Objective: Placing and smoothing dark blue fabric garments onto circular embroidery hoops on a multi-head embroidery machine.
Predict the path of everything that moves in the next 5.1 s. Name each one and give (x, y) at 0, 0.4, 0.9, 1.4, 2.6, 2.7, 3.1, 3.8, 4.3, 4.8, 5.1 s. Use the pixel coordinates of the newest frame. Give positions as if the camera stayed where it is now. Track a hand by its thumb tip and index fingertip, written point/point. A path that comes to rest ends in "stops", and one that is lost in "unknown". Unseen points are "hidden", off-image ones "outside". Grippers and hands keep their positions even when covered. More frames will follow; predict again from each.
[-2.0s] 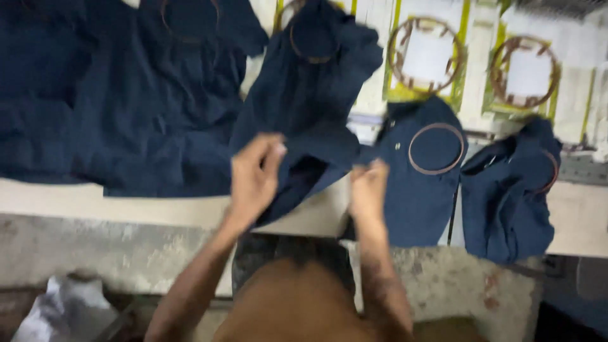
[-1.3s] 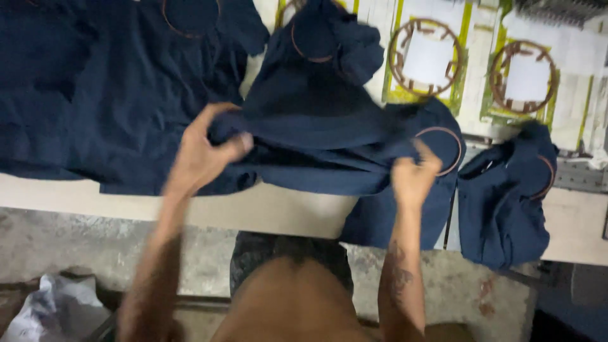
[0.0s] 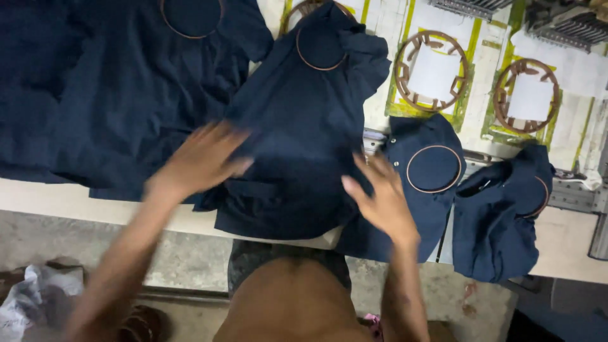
dark blue shirt with embroidery hoop: (299, 133) (304, 123) (303, 112) (298, 115) (308, 105) (308, 107) (311, 101) (315, 105) (313, 104) (317, 95) (313, 100)
left hand: (249, 167)/(251, 136) (311, 73)/(305, 48) (304, 52)/(295, 21) (306, 48)/(293, 2) (317, 22)/outside (316, 23)/(318, 1) outside outside outside outside outside
right hand: (346, 182)/(353, 156) (337, 51)/(337, 32) outside outside (383, 31)/(388, 41) (380, 41)/(384, 37) (350, 14)/(352, 10) (425, 62)/(429, 37) (391, 28)/(393, 14) (373, 11)/(369, 10) (365, 9)/(371, 19)

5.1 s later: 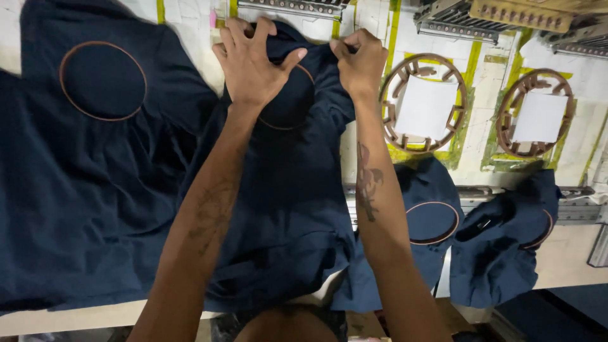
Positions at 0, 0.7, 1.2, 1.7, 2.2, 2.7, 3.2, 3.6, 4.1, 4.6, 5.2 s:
dark blue shirt with embroidery hoop: (283, 171) (268, 168) (268, 159) (267, 169) (265, 169) (267, 167) (267, 170) (264, 170) (273, 184) (277, 180) (269, 175)
left hand: (305, 52)/(266, 34) (322, 169)/(343, 160) (319, 178)/(343, 164) (311, 177)/(340, 170) (329, 184)/(337, 158) (330, 184)/(331, 156) (329, 188)/(331, 159) (320, 184)/(329, 163) (263, 136)/(240, 107) (266, 117)/(233, 86) (297, 203)/(299, 174)
right hand: (334, 39)/(344, 50) (331, 38)/(357, 44) (308, 81)/(325, 47) (342, 55)/(344, 32) (319, 102)/(334, 65) (356, 101)/(360, 100) (358, 105)/(360, 86) (314, 83)/(328, 52) (315, 83)/(330, 51) (326, 133)/(342, 104) (321, 140)/(342, 105)

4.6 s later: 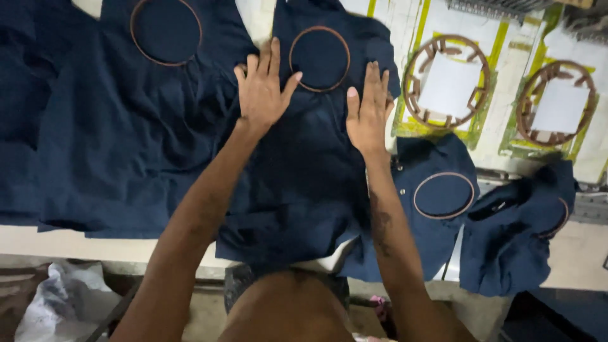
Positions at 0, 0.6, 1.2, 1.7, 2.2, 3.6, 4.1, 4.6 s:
dark blue shirt with embroidery hoop: (302, 138) (294, 134) (304, 131) (288, 147) stops
dark blue shirt with embroidery hoop: (420, 211) (420, 211) (420, 211) (420, 211) (413, 223) (465, 255) (463, 250) (450, 248)
left hand: (300, 74)/(275, 41) (319, 159)/(324, 131) (338, 21)/outside (328, 24)/outside (390, 177)/(399, 161) (498, 270)/(497, 265) (498, 282)/(480, 267) (482, 271)/(479, 269)
right hand: (353, 93)/(371, 68) (348, 100)/(370, 70) (355, 73)/(372, 46) (365, 87)/(382, 60) (474, 201)/(483, 196) (517, 272)/(512, 278) (514, 246)/(507, 251) (484, 259)/(482, 266)

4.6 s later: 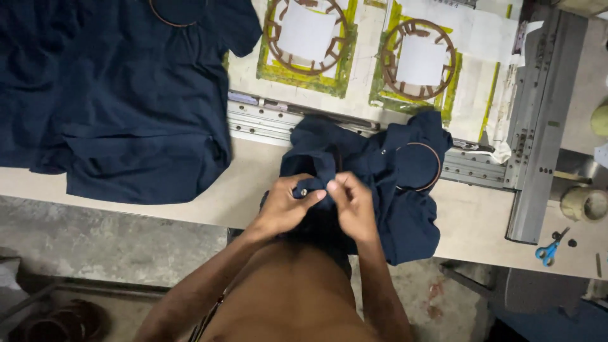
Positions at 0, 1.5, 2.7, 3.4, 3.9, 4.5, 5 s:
dark blue shirt with embroidery hoop: (318, 188) (299, 193) (329, 217) (302, 176) (278, 131) (278, 111) (279, 117)
left hand: (323, 189)/(320, 187) (290, 188)/(286, 184) (236, 233)/(308, 173) (255, 133)/(273, 111) (267, 64)/(276, 42) (283, 15)/(277, 18) (285, 36)/(283, 43)
right hand: (329, 181)/(328, 189) (327, 190)/(330, 202) (386, 216)/(398, 213) (371, 163)/(361, 135) (325, 60)/(328, 59) (329, 52)/(347, 26) (326, 60)/(332, 45)

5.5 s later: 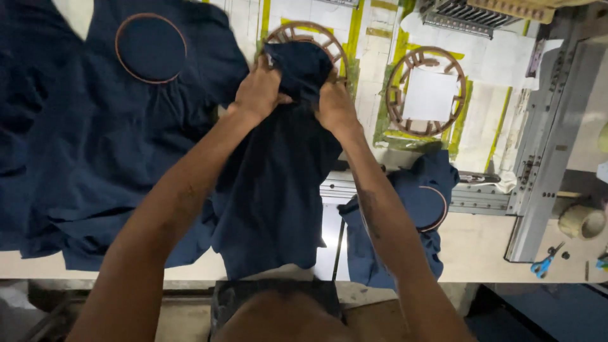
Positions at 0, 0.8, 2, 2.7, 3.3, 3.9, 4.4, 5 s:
dark blue shirt with embroidery hoop: (277, 161) (283, 155) (279, 195) (281, 203) (288, 190) (291, 163) (284, 158) (285, 154)
left hand: (288, 105)/(276, 78) (292, 251)/(295, 242) (283, 256)/(288, 250) (160, 223)/(158, 198) (253, 199)/(261, 173) (284, 94)/(275, 70) (282, 88)/(269, 59) (284, 93)/(261, 48)
right hand: (315, 109)/(329, 84) (403, 77)/(417, 73) (337, 253)/(348, 254) (403, 200)/(410, 188) (338, 227)/(347, 199) (309, 69)/(314, 48) (265, 21)/(270, 16) (265, 13)/(285, 22)

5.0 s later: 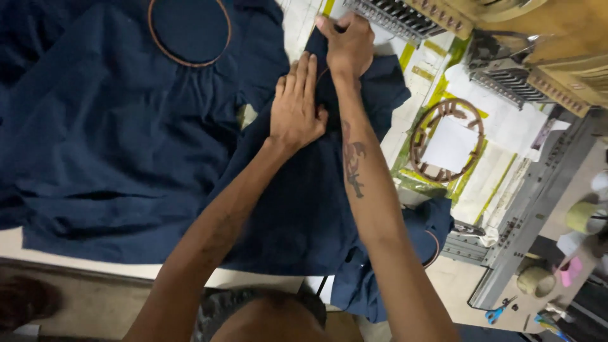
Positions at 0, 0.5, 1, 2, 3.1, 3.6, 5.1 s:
dark blue shirt with embroidery hoop: (304, 166) (310, 166) (317, 166) (317, 163) (323, 159) (312, 159) (317, 172)
left hand: (322, 106)/(314, 55) (331, 92)/(352, 63) (349, 71)/(360, 49) (369, 103)/(364, 50) (381, 114)/(365, 49) (339, 186)/(341, 177) (348, 117)/(329, 72)
right hand: (322, 15)/(339, 30) (361, 76)/(384, 53) (409, 111)/(418, 114) (394, 85)/(395, 59) (398, 80)/(406, 71) (387, 91)/(402, 64) (377, 92)/(404, 67)

